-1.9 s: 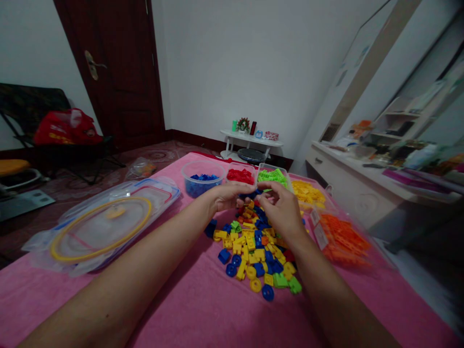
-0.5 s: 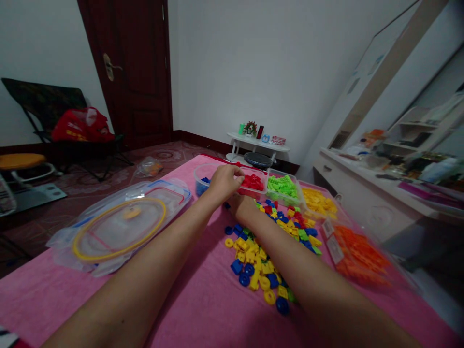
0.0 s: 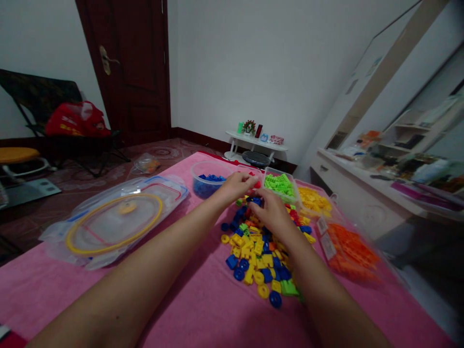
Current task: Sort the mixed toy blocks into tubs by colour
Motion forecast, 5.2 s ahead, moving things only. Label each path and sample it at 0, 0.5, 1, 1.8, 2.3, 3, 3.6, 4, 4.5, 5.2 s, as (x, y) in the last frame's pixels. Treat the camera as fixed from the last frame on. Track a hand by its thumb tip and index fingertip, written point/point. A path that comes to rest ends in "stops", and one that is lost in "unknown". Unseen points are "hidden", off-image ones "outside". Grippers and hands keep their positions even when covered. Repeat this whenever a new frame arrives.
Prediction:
pile of mixed toy blocks: (262, 251) (262, 251) (262, 251) (262, 251) (262, 251) (262, 251) (262, 251) (261, 234) (261, 238) (260, 247)
handful of yellow blocks: hidden hidden hidden hidden hidden (281, 199) (312, 190) hidden hidden hidden
left hand: (260, 177)/(259, 187) (272, 194)/(271, 200) (236, 178)/(234, 172) (259, 218)/(258, 218) (259, 218)/(260, 220) (273, 187)/(269, 204) (275, 208)/(271, 213) (327, 333)/(327, 291) (294, 277)/(293, 269) (260, 217)/(265, 213)
right hand: (251, 202)/(248, 196) (270, 194)/(271, 185) (291, 218)/(283, 212) (286, 228)/(286, 222) (290, 234)/(286, 232) (271, 200)/(268, 195) (306, 190)/(314, 181) (289, 213)/(292, 209) (282, 211)/(281, 212) (282, 210)/(280, 205)

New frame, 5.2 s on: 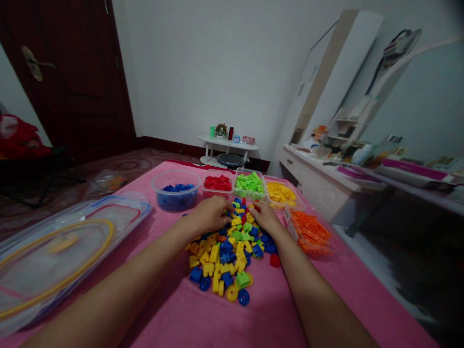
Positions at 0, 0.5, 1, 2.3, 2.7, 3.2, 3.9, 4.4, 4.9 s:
left hand: (228, 219)/(233, 214) (227, 216)/(233, 215) (221, 214)/(229, 211) (236, 212)/(233, 216) (237, 209)/(234, 213) (229, 213)/(232, 212) (226, 214)/(232, 210) (229, 212)/(233, 210) (239, 227)/(235, 221)
right hand: (251, 208)/(250, 203) (265, 212)/(261, 209) (267, 223)/(262, 221) (233, 219)/(232, 218) (298, 205)/(302, 204) (251, 222)/(251, 215) (239, 215)/(237, 212) (298, 201)/(296, 200) (265, 214)/(271, 219)

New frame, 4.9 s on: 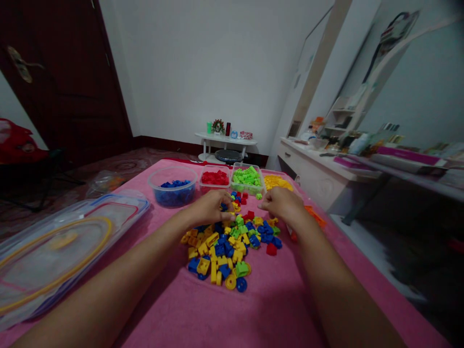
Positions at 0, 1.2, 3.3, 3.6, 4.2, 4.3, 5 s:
pile of mixed toy blocks: (227, 246) (227, 246) (227, 246) (224, 235) (227, 247) (224, 248) (222, 244)
left hand: (236, 218)/(232, 213) (224, 214)/(220, 216) (238, 205)/(242, 199) (267, 279)/(275, 245) unknown
right hand: (261, 205)/(267, 209) (261, 212)/(256, 210) unknown

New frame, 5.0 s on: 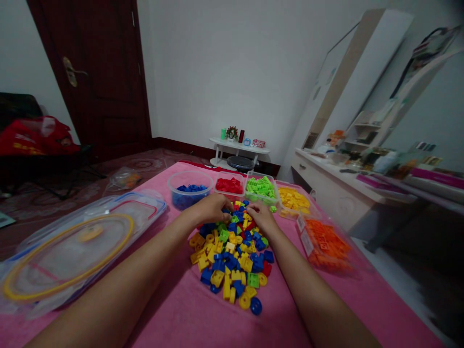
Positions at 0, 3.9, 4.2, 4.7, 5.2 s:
handful of red blocks: hidden (265, 226) (262, 230) (274, 204) (240, 213)
right hand: (248, 209)/(245, 210) (269, 232)/(268, 225) (269, 237)/(263, 230) (273, 211)/(272, 207) (263, 195)/(262, 191)

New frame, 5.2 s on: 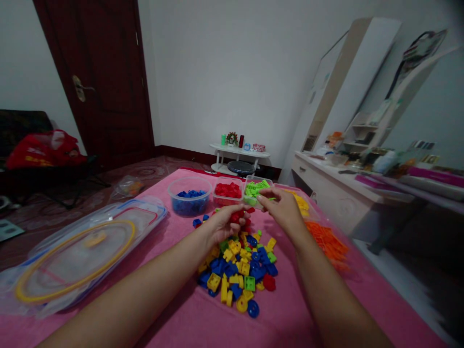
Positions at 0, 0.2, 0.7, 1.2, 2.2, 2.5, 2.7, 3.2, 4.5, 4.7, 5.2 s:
handful of red blocks: hidden hidden hidden (249, 217) (253, 216) (245, 204) (242, 215) hidden hidden hidden hidden
left hand: (245, 206)/(248, 208) (241, 191)/(243, 194) (240, 181)/(239, 174) (243, 210)/(246, 210) (234, 200)/(240, 199) (240, 195)/(248, 205) (246, 203)/(251, 209) (233, 178)/(235, 176) (235, 221)/(240, 217) (232, 227)/(239, 218) (229, 220)/(234, 217)
right hand: (257, 198)/(257, 195) (263, 204)/(262, 204) (260, 216)/(256, 215) (249, 222)/(245, 214) (254, 220)/(252, 220) (246, 205)/(246, 200) (249, 200)/(249, 197) (257, 216)/(255, 215) (242, 218)/(236, 217) (248, 219)/(244, 215) (246, 224)/(246, 222)

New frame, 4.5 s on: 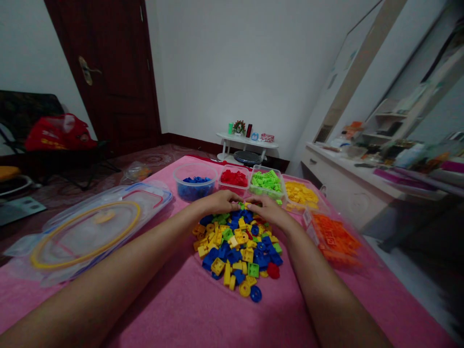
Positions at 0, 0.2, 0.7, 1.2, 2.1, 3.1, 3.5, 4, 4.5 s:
handful of blue blocks: hidden hidden hidden (230, 191) (207, 163) hidden hidden hidden hidden
handful of blue blocks: hidden hidden hidden hidden hidden hidden hidden (255, 206) (244, 199)
left hand: (241, 209)/(246, 205) (238, 214)/(245, 206) (235, 207)/(240, 204) (231, 188)/(233, 190) (218, 166)/(218, 162) (229, 189)/(235, 186) (234, 228)/(244, 225) (240, 220)/(244, 216) (239, 204)/(246, 203)
right hand: (248, 206)/(243, 205) (255, 208)/(250, 204) (253, 212)/(252, 210) (245, 210)/(241, 205) (242, 200)/(238, 196) (245, 219)/(238, 214) (258, 220)/(250, 213) (256, 209)/(255, 208) (249, 201)/(249, 197)

